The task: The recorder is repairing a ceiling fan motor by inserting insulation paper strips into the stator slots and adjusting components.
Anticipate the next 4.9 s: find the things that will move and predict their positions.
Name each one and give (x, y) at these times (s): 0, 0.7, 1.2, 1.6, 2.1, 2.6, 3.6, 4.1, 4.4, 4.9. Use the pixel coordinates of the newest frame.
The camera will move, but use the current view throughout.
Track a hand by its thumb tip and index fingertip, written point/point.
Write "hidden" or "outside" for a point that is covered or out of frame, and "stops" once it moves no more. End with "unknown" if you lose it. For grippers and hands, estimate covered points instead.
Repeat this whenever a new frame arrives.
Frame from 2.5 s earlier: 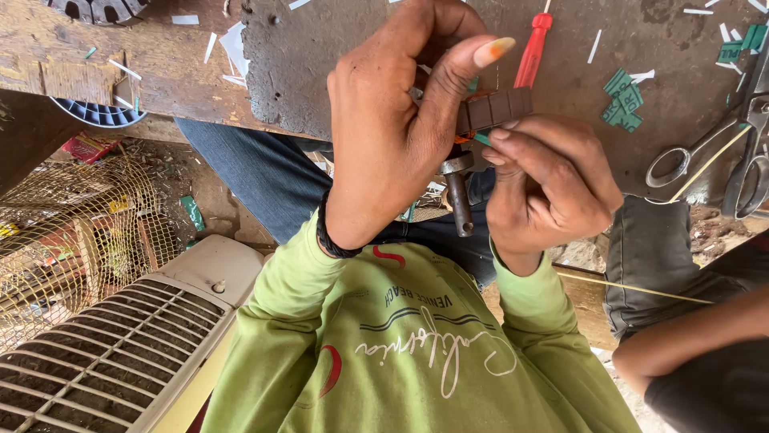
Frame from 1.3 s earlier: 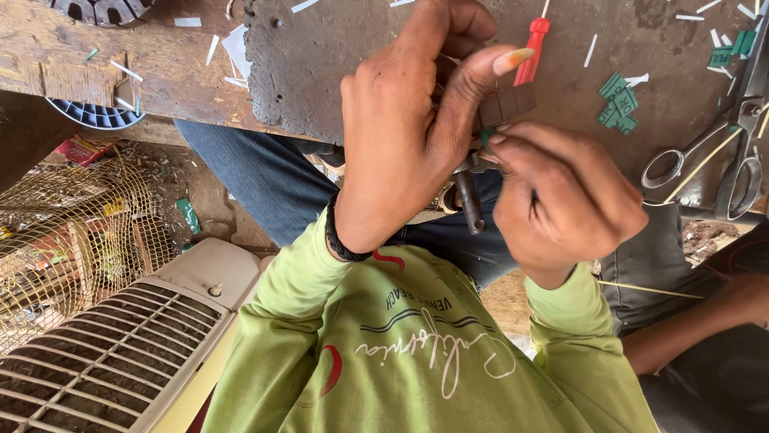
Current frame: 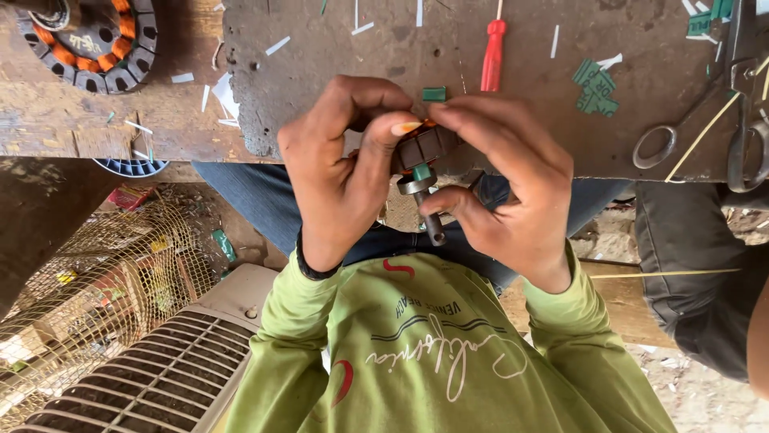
fan stator with copper coils and shaft: (415, 144) (419, 159) (425, 164) (424, 166) (420, 142) (409, 113) (409, 138) (392, 103) (394, 113) (408, 135)
green insulation paper strip: (422, 173) (426, 181) (433, 186) (430, 176) (427, 164) (414, 132) (421, 155) (411, 122) (411, 129) (419, 153)
left hand: (408, 105)/(394, 112) (423, 120)/(412, 124) (437, 128)/(427, 128) (437, 128)/(427, 128) (422, 88)/(409, 97) (387, 102)/(392, 92) (407, 159)/(389, 100) (403, 129)/(398, 116) (397, 134)/(393, 129) (397, 157)/(405, 151)
right hand: (408, 203)/(444, 111) (423, 173)/(435, 132) (420, 187)/(435, 138) (425, 176)/(431, 133) (415, 173)/(436, 110) (402, 144)/(419, 85) (402, 173)/(444, 105) (413, 118)/(422, 111) (413, 122)/(432, 109) (432, 136)/(437, 146)

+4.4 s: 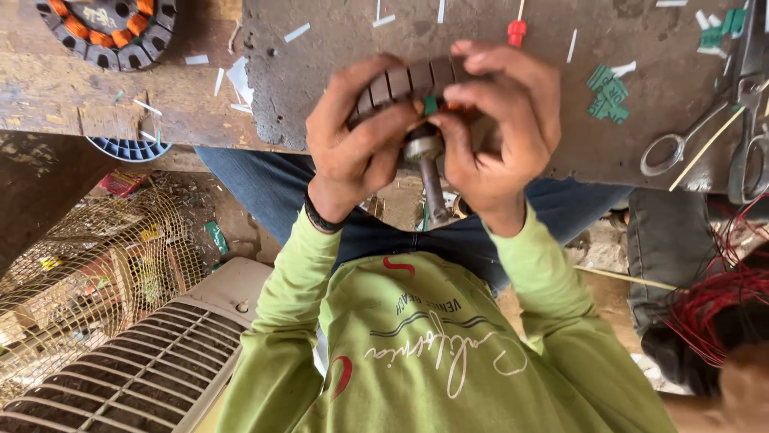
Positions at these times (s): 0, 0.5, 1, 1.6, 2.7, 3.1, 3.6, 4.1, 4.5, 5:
fan stator with copper coils and shaft: (413, 89) (426, 113) (423, 117) (424, 132) (422, 155) (427, 170) (427, 175) (426, 179) (427, 183) (432, 183)
green insulation paper strip: (430, 106) (435, 132) (436, 133) (436, 150) hidden hidden hidden hidden hidden hidden
left hand: (414, 112)/(412, 104) (413, 135)/(423, 128) (410, 138)/(426, 128) (452, 183)/(430, 104) (448, 177)/(420, 127) (451, 197)/(428, 146) (439, 200)/(430, 173) (427, 219)/(417, 214) (428, 221)/(421, 214) (437, 216)/(423, 208)
right hand: (432, 100)/(453, 86) (449, 116)/(454, 126) (452, 110)/(451, 125) (451, 132)/(515, 124) (466, 154)/(497, 166) (472, 171)/(492, 161) (457, 209)/(477, 217) (477, 209)/(463, 186) (469, 213)/(459, 194) (486, 183)/(460, 185)

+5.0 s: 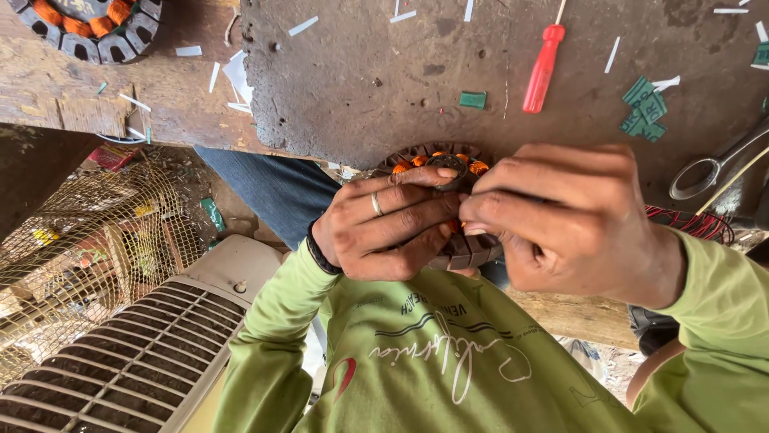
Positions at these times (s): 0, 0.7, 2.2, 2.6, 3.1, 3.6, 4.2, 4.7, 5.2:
fan stator with copper coils and shaft: (445, 202) (452, 198) (452, 195) (451, 190) (446, 183) (458, 154) (475, 152) stops
red-handled screwdriver: (546, 58) (546, 58) (552, 275) (622, 293) (624, 192) (761, 236) (679, 264) (630, 260) (643, 189)
left hand: (448, 237)/(434, 229) (439, 229)/(429, 223) (457, 238)/(452, 204) (472, 246)/(458, 204) (473, 228)/(458, 165) (476, 194)/(412, 96) (470, 194)/(496, 155) (472, 206)/(499, 153) (474, 186)/(482, 163)
right hand: (503, 207)/(476, 208) (580, 75)/(543, 68) (557, 332)/(603, 313) (584, 316)/(584, 282) (593, 188)/(578, 210) (736, 305)/(757, 249) (681, 283)/(684, 261) (595, 257)/(620, 258) (615, 189)/(631, 187)

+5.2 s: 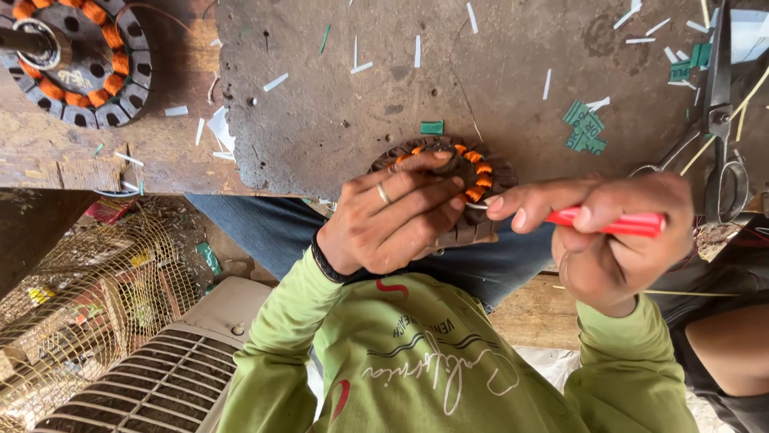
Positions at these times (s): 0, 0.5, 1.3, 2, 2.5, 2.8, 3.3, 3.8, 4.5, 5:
fan stator with copper coils and shaft: (445, 190) (442, 190) (434, 198) (424, 200) (420, 160) (416, 159) (405, 108) (405, 109) (413, 128) (426, 163)
red-handled screwdriver: (583, 219) (578, 192) (544, 275) (504, 248) (470, 91) (476, 89) stops
green insulation paper strip: hidden hidden hidden hidden (420, 183) (415, 179) (412, 119) (415, 127) (427, 145) (436, 183)
left hand: (448, 219)/(451, 200) (453, 207)/(442, 206) (434, 229)/(422, 217) (435, 221)/(414, 208) (430, 212)/(409, 136) (422, 215)/(401, 129) (409, 153)/(388, 107) (410, 140)/(395, 128) (410, 158)/(416, 142) (451, 205)/(437, 138)
right hand: (565, 217)/(577, 215) (568, 188)/(582, 186) (533, 297)/(556, 280) (525, 236)/(476, 236) (501, 108)/(479, 79) (410, 193)/(446, 129) (415, 124)/(411, 133) (418, 128)/(442, 112) (435, 144)/(441, 136) (465, 158)/(506, 170)

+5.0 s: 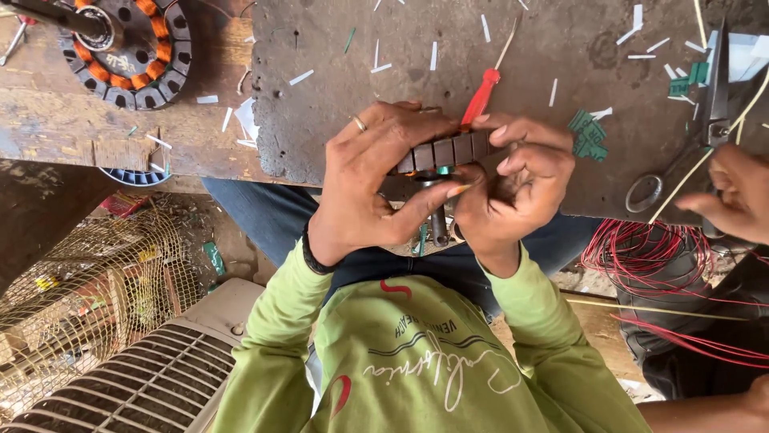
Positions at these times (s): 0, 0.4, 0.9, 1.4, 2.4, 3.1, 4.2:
fan stator with copper coils and shaft: (435, 152) (433, 163) (423, 171) (430, 174) (432, 178) (433, 180) (418, 152)
left hand: (457, 189)/(447, 125) (454, 190)/(442, 139) (440, 192)/(431, 151) (438, 208)/(437, 146) (443, 247)/(418, 186) (452, 249)/(419, 201) (421, 172)/(407, 134)
right hand: (471, 153)/(508, 162) (463, 165)/(501, 176) (470, 171)/(489, 189) (438, 195)/(461, 153) (479, 189)/(472, 185) (472, 194)/(471, 196) (430, 160)/(436, 171)

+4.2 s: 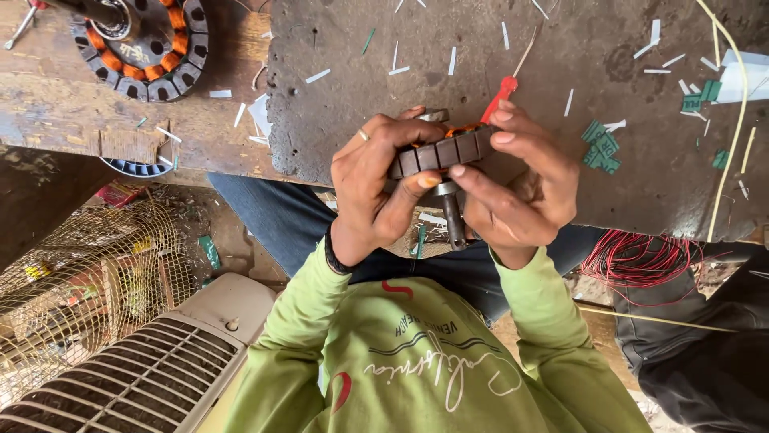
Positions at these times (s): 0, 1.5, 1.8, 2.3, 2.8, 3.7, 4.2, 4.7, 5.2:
fan stator with copper coils and shaft: (440, 153) (431, 173) (438, 188) (440, 188) (420, 153) (413, 123) (421, 134) (422, 138) (426, 144)
red-handled screwdriver: (502, 96) (502, 96) (502, 96) (502, 96) (502, 96) (561, 121) (630, 108) (600, 66) (553, 62)
left hand: (443, 173)/(429, 134) (423, 204)/(423, 149) (439, 243)/(431, 179) (448, 258)/(436, 207) (409, 166)/(405, 87) (379, 110)/(384, 80) (431, 100)/(428, 97) (442, 100)/(406, 111) (445, 105)/(414, 114)
right hand: (449, 161)/(456, 173) (446, 181)/(468, 153) (472, 198)/(471, 183) (488, 208)/(482, 201) (419, 188)/(446, 176) (571, 105)/(560, 98) (602, 121)/(638, 106) (592, 68)/outside (543, 78)/(602, 7)

